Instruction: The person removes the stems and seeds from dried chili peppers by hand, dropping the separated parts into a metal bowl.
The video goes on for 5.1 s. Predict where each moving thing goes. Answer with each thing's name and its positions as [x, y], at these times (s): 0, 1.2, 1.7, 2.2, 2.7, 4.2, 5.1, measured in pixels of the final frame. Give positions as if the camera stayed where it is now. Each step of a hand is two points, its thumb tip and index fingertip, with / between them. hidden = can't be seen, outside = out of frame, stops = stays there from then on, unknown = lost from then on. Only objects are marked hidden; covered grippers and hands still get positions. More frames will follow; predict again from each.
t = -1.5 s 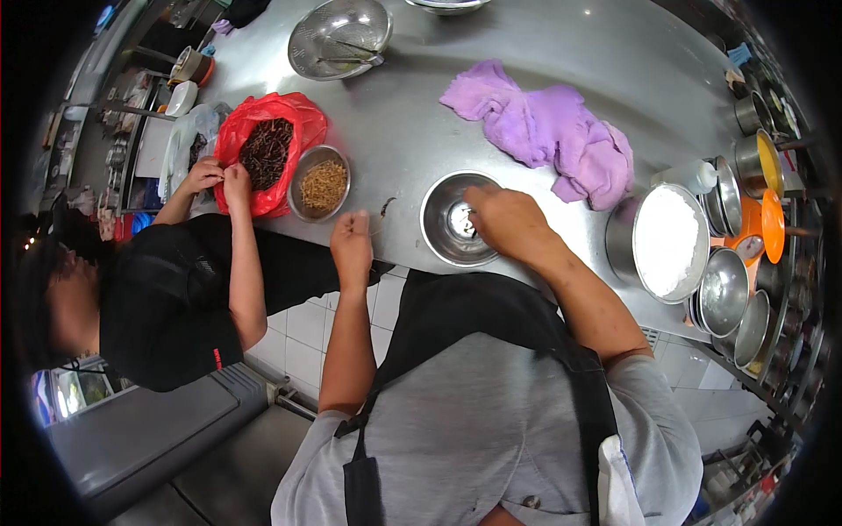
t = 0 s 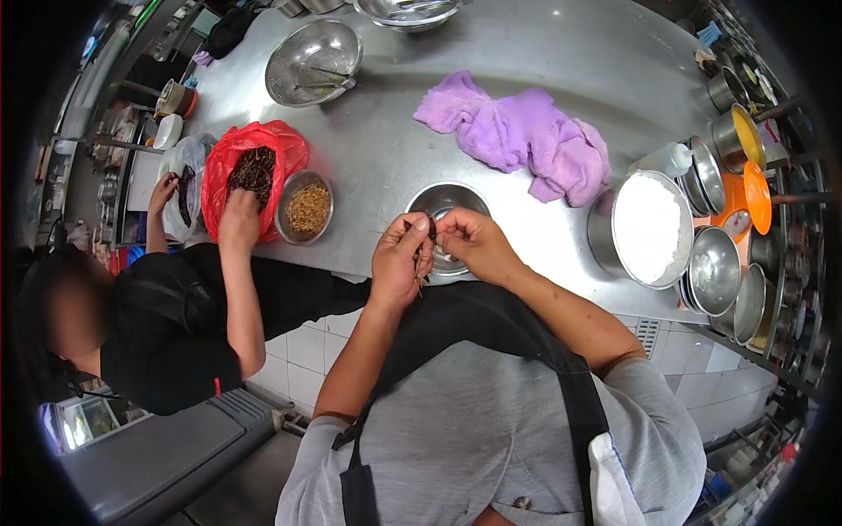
handful of dried chili peppers: [426, 243] [430, 242] [448, 237] [438, 237] [432, 218] [465, 211] [436, 249]
left hand: [419, 218]/[429, 222] [440, 238]/[443, 238] [447, 242]/[447, 231] [458, 244]/[460, 240] [423, 222]/[433, 225] [463, 256]/[467, 255] [442, 236]/[453, 235]
right hand: [438, 238]/[436, 235] [449, 244]/[456, 239] [489, 202]/[485, 200] [446, 212]/[443, 212] [440, 247]/[438, 235] [463, 192]/[467, 210] [463, 197]/[461, 196]

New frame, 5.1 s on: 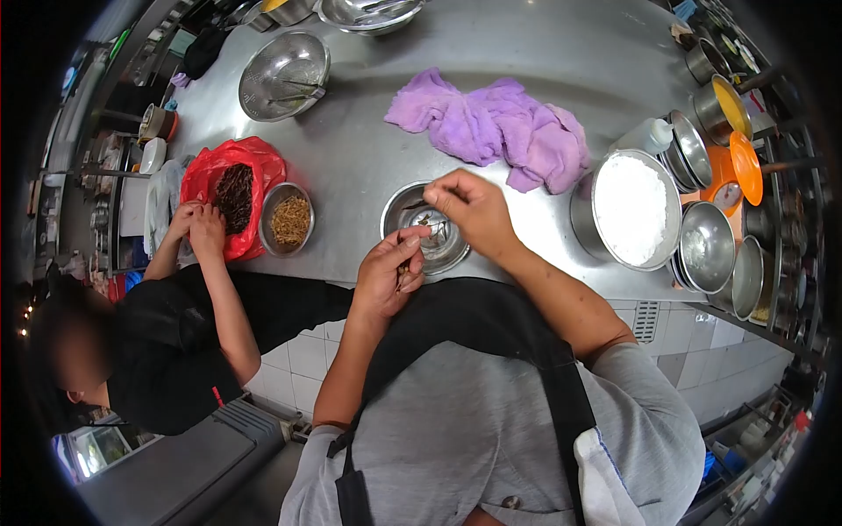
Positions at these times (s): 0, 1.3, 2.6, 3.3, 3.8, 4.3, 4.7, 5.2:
handful of dried chili peppers: [410, 250] [420, 227] [412, 230] [412, 218] [421, 236] [467, 225] [415, 243] [422, 219]
left hand: [416, 236]/[427, 234] [410, 225]/[425, 233] [396, 219]/[413, 236] [401, 227]/[414, 235] [411, 229]/[418, 231] [396, 214]/[427, 220] [395, 208]/[431, 215] [424, 226]/[435, 233]
right hand: [431, 195]/[430, 194] [424, 203]/[422, 212] [424, 205]/[426, 196] [420, 211]/[415, 211] [414, 229]/[417, 221] [464, 197]/[459, 201] [413, 235]/[413, 239] [423, 207]/[427, 204]

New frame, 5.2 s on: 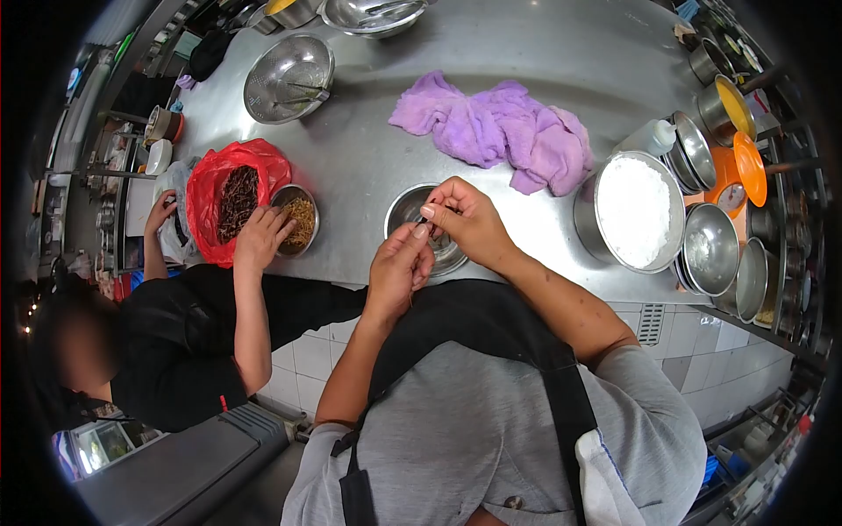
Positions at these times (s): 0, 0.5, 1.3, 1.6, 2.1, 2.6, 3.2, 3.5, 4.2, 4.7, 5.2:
handful of dried chili peppers: [425, 221] [418, 223] [418, 226] [431, 211] [444, 206] [444, 227] [418, 247] [423, 249] [431, 234] [428, 225] [425, 202]
left hand: [426, 228]/[437, 235] [428, 235]/[432, 240] [426, 233]/[433, 238] [430, 236]/[427, 227] [427, 236]/[417, 220] [440, 246]/[437, 237] [360, 207]/[392, 204] [384, 207]/[414, 206] [414, 217]/[421, 216] [422, 232]/[422, 228] [407, 207]/[405, 207]
right hand: [426, 210]/[430, 207] [427, 213]/[430, 216] [426, 209]/[428, 211] [425, 208]/[432, 215] [430, 208]/[437, 211] [445, 195]/[450, 209] [421, 253]/[425, 247] [423, 260]/[421, 246] [434, 234]/[433, 237] [433, 225]/[433, 231] [417, 202]/[414, 195]

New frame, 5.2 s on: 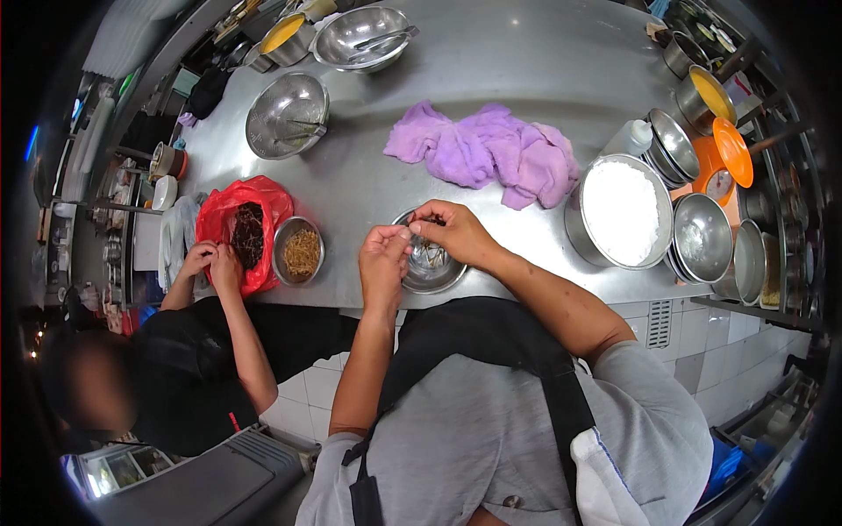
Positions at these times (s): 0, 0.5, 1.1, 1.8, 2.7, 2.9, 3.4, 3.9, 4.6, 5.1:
handful of dried chili peppers: [421, 224] [434, 216] [405, 257] [422, 245] [437, 230] [417, 256] [416, 249] [433, 235] [450, 222] [446, 224]
left hand: [404, 230]/[403, 230] [420, 252]/[421, 252] [351, 230]/[387, 222] [397, 232]/[407, 232] [417, 244]/[417, 241] [404, 238]/[409, 249] [360, 229]/[398, 218] [381, 224]/[404, 205] [438, 252]/[429, 240] [430, 250]/[428, 247]
right hand: [413, 224]/[411, 218] [439, 205]/[439, 213] [416, 246]/[418, 247] [426, 245]/[432, 244] [424, 237]/[424, 230] [420, 258]/[420, 251] [437, 220]/[434, 228] [426, 229]/[428, 234] [432, 217]/[441, 222] [425, 226]/[434, 228]

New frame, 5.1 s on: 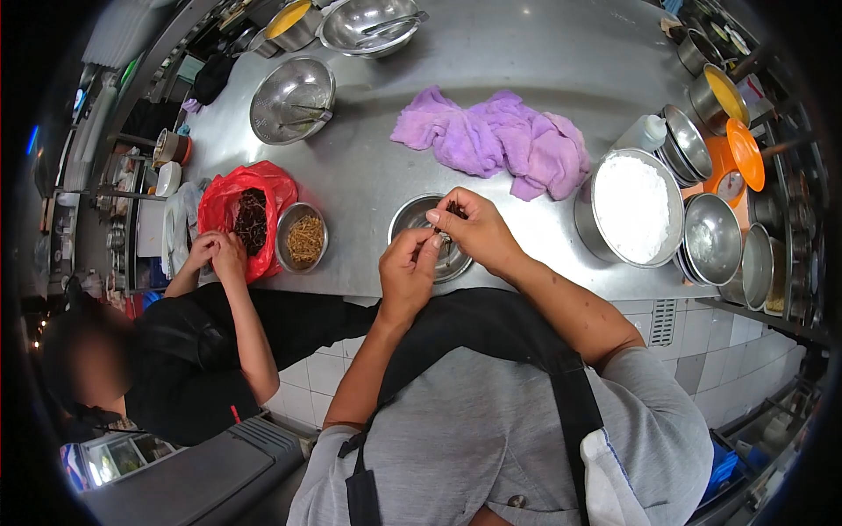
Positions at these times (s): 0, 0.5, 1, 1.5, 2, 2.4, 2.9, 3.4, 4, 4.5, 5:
handful of dried chili peppers: [453, 213] [447, 224] [487, 213] [411, 205] [280, 218] hidden hidden hidden hidden hidden hidden
handful of dried chili peppers: hidden hidden hidden hidden hidden hidden [254, 215] [227, 180] [402, 206] [401, 221] [411, 254]
left hand: [436, 240]/[433, 236] [429, 242]/[428, 242] [428, 242]/[421, 249] [372, 251]/[365, 253] [368, 266]/[359, 254] [359, 266]/[349, 256] [360, 265]/[352, 255] [361, 261]/[349, 253] [372, 196]/[396, 190] [384, 200]/[411, 198] [403, 221]/[415, 224]
right hand: [431, 215]/[441, 217] [428, 219]/[437, 225] [477, 178]/[475, 188] [396, 173]/[396, 188] [265, 196]/[265, 209] [174, 188]/[184, 194] [260, 209]/[255, 211] [223, 177]/[223, 171] [422, 187]/[407, 190] [414, 214]/[401, 202] [438, 189]/[423, 181]

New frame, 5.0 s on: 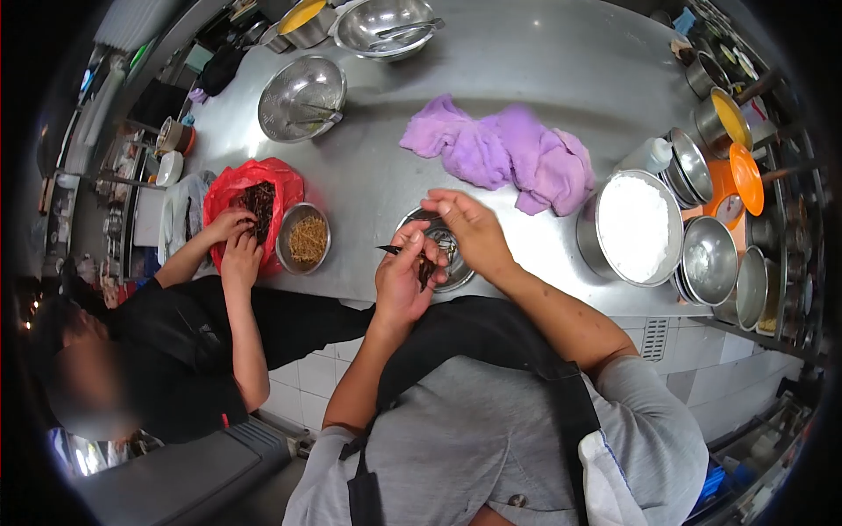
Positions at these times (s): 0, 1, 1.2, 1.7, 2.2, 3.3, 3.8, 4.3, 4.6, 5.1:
handful of dried chili peppers: [418, 263] [401, 261] [397, 269] [368, 278] [396, 277] [419, 270] [413, 269] [408, 267] [410, 262] [412, 261]
left hand: [412, 230]/[423, 234] [411, 241]/[416, 247] [407, 246]/[412, 252] [367, 259]/[376, 263] [399, 256]/[404, 264] [406, 234]/[431, 223] [414, 242]/[430, 239] [410, 247]/[421, 258] [416, 247]/[425, 255] [418, 254]/[423, 251]
right hand: [449, 200]/[434, 191] [419, 235]/[420, 230] [439, 211]/[435, 218] [441, 224]/[434, 215] [434, 246]/[433, 236] [429, 245]/[432, 255] [443, 215]/[443, 215] [426, 256]/[419, 251] [434, 235]/[431, 231] [438, 235]/[432, 237]

